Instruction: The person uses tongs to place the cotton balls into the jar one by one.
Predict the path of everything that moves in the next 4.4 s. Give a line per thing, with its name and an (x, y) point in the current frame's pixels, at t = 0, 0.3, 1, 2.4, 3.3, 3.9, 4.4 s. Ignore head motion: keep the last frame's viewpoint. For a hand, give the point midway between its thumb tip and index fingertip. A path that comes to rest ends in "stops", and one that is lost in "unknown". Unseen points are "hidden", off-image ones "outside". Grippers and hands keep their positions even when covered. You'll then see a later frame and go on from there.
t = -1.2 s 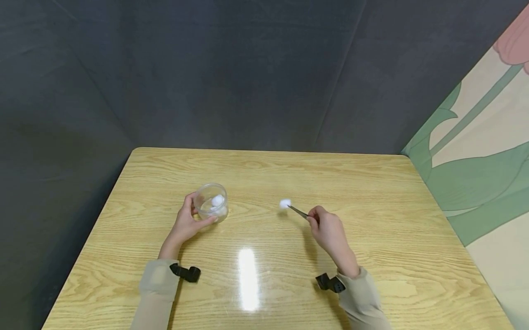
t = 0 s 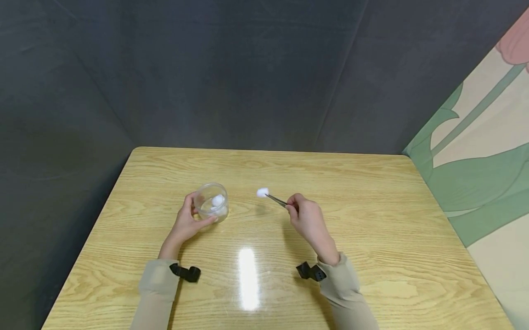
metal tweezers: (278, 201) (273, 199) (256, 196) (231, 197) (248, 192) (257, 192) (266, 194)
white cotton ball: (263, 192) (257, 191) (238, 189) hidden hidden hidden hidden
right hand: (294, 206) (289, 204) (271, 201) (246, 201) (262, 198) (271, 198) (280, 200)

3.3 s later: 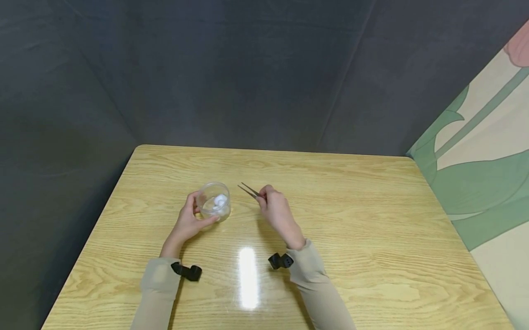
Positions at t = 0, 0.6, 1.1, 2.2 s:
metal tweezers: (250, 192) (259, 192) (268, 194) (296, 199)
right hand: (264, 198) (273, 198) (282, 201) (309, 208)

